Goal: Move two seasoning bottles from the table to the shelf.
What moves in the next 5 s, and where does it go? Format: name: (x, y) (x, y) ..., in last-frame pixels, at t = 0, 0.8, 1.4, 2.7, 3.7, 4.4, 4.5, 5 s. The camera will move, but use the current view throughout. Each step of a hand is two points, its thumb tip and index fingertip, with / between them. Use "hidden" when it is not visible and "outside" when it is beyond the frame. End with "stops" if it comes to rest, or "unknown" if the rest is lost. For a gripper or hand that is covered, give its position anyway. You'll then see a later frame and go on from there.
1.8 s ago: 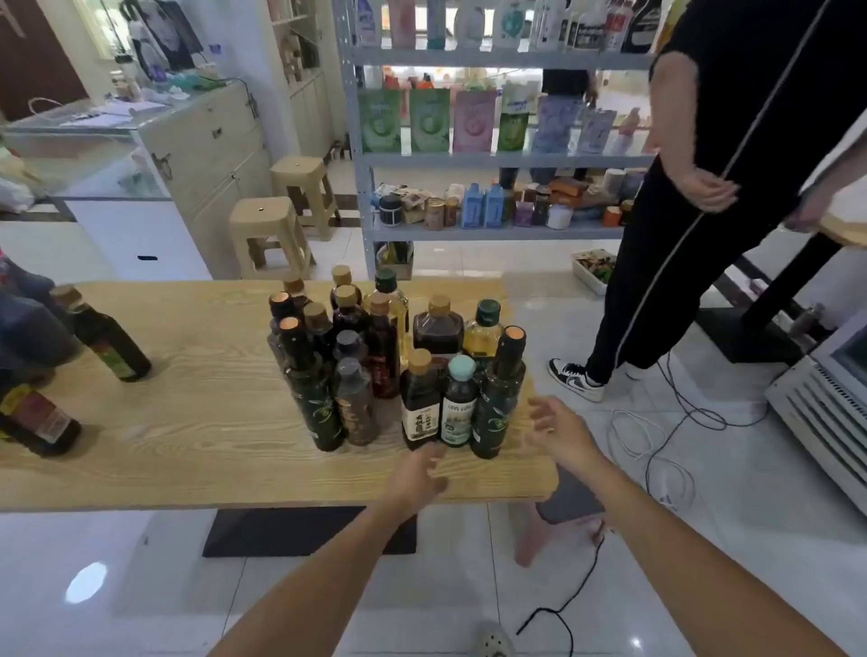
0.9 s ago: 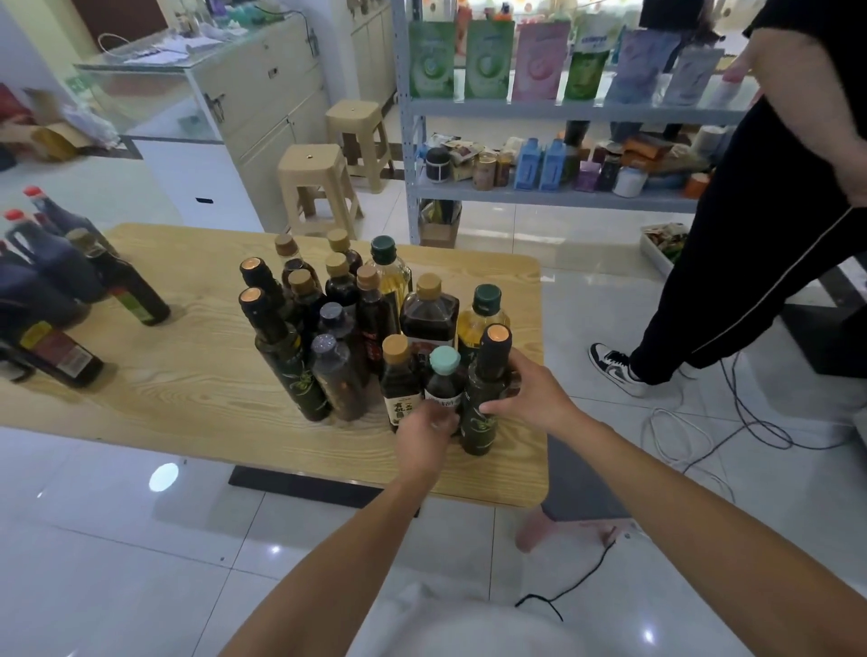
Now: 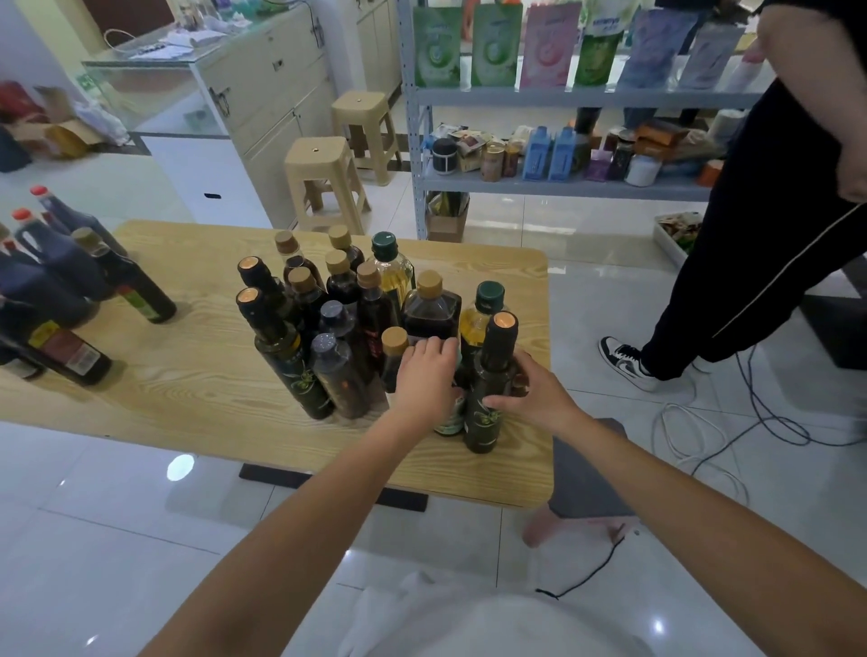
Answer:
mint-capped soy sauce bottle: (451, 406) (457, 430) (457, 439) (323, 450) hidden hidden hidden hidden
tall green olive oil bottle: (489, 386) (505, 402) (506, 409) (379, 405) hidden hidden hidden hidden
left hand: (461, 383)/(454, 338) (469, 416)/(464, 383) (472, 476)/(445, 419) (331, 493)/(340, 448) unknown
right hand: (479, 401)/(492, 355) (487, 437)/(497, 380) (487, 458)/(503, 404) (371, 463)/(372, 408) unknown

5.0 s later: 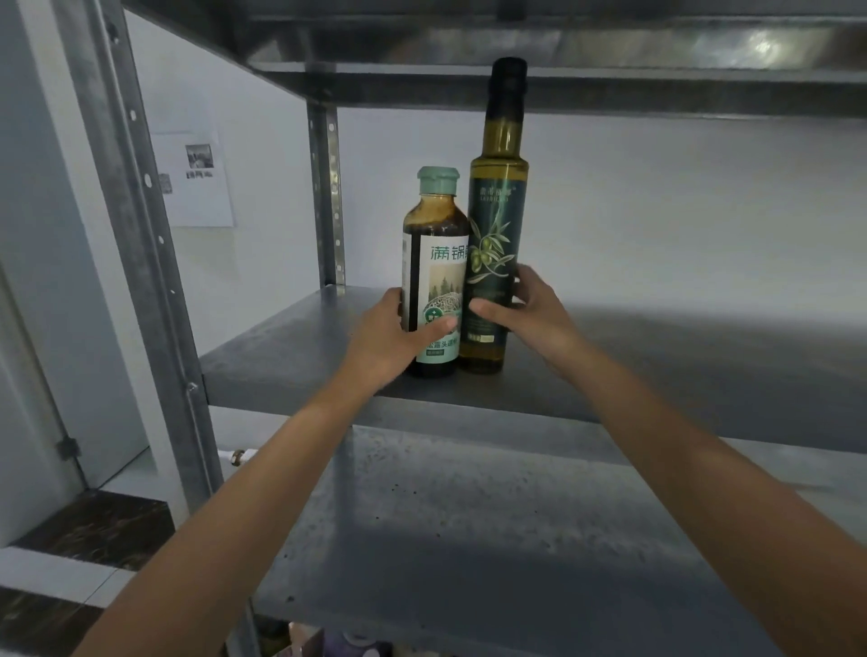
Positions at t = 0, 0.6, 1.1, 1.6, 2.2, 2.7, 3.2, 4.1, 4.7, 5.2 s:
left hand: (455, 316)/(424, 289) (625, 533)/(634, 497) outside unknown
right hand: (468, 304)/(491, 271) (693, 511)/(699, 467) outside unknown

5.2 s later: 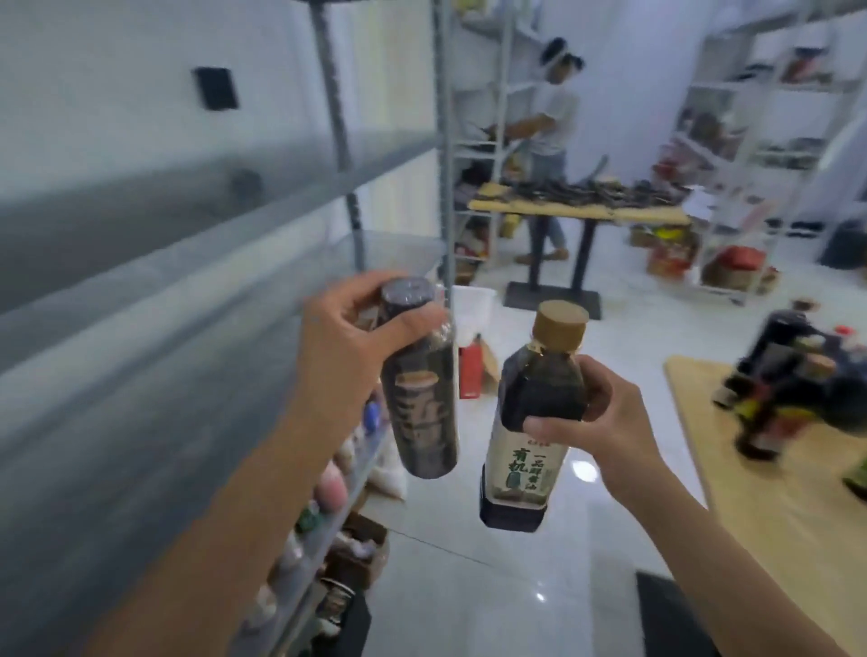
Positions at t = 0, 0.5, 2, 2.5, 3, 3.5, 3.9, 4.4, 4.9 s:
dark bottle with grey cap: (419, 383) (163, 289) outside outside stops
gold-capped soy sauce bottle with cream label: (535, 423) (279, 234) outside outside stops
left hand: (440, 311)/(431, 287) (97, 109)/(97, 112) outside outside (213, 471)/(186, 437) (528, 565)/(522, 505) outside outside unknown
right hand: (528, 436)/(533, 378) (252, 217)/(234, 167) outside outside (267, 412)/(262, 379) (576, 610)/(582, 557) outside unknown

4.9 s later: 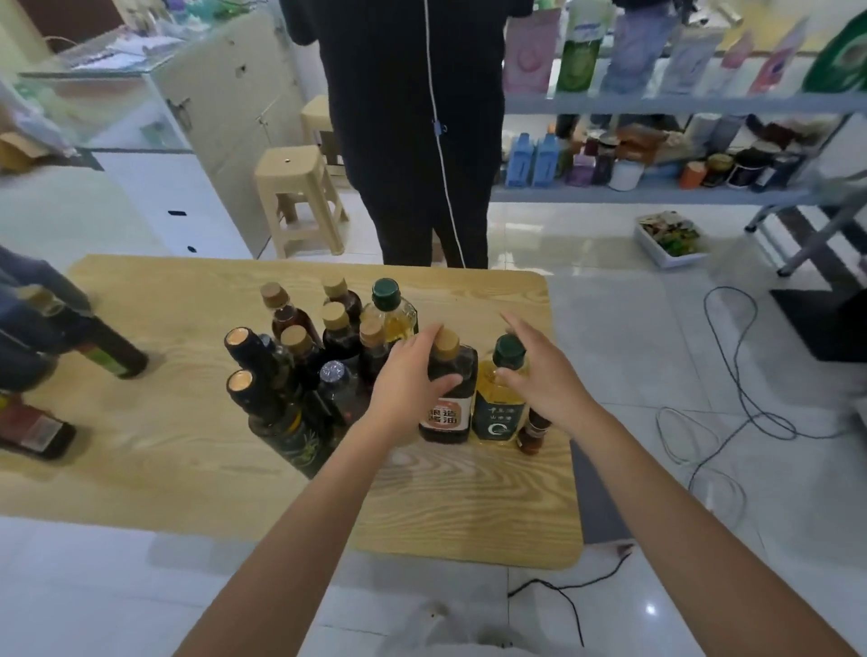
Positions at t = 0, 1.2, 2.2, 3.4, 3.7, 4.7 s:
large square soy sauce bottle: (448, 390) (435, 463) outside hidden hidden hidden
green-capped camellia oil bottle: (500, 393) (490, 447) outside hidden hidden hidden
left hand: (458, 375)/(440, 321) (453, 423)/(428, 412) outside unknown
right hand: (495, 369)/(500, 310) (463, 417)/(480, 392) outside unknown

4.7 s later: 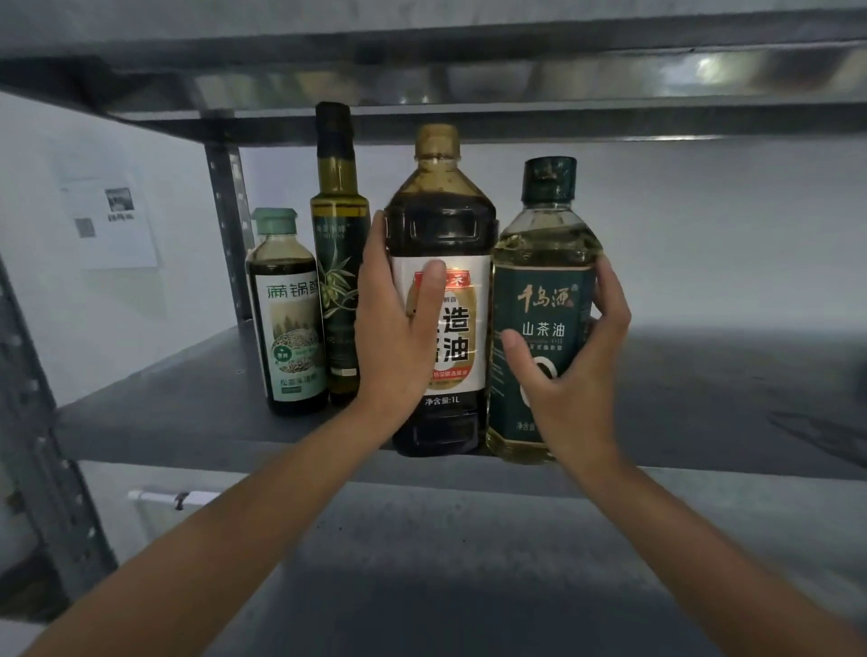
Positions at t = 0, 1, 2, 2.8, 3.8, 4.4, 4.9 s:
green-capped camellia oil bottle: (545, 314) (530, 299) stops
left hand: (437, 259)/(389, 215) (462, 516)/(444, 448) unknown
right hand: (507, 333)/(595, 263) (529, 539)/(543, 487) unknown

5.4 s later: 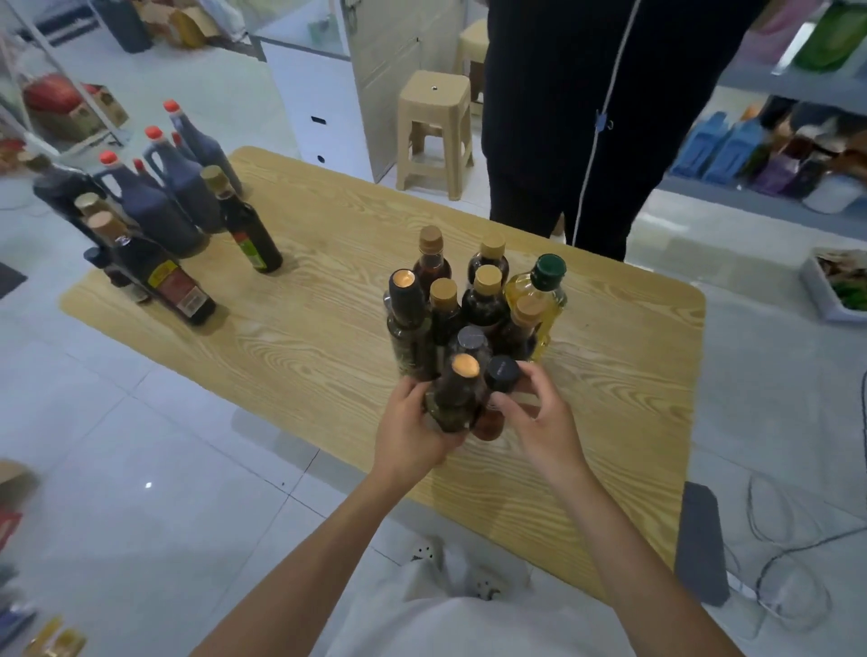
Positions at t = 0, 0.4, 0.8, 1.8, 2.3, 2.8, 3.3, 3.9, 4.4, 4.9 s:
tall green olive oil bottle: (454, 397) (324, 517) hidden hidden hidden hidden hidden hidden hidden hidden
small black-capped amber bottle: (496, 397) (415, 473) outside hidden hidden hidden hidden hidden hidden hidden
left hand: (468, 432)/(447, 398) (356, 510)/(301, 508) unknown
right hand: (488, 390)/(497, 367) (402, 455)/(398, 431) outside unknown

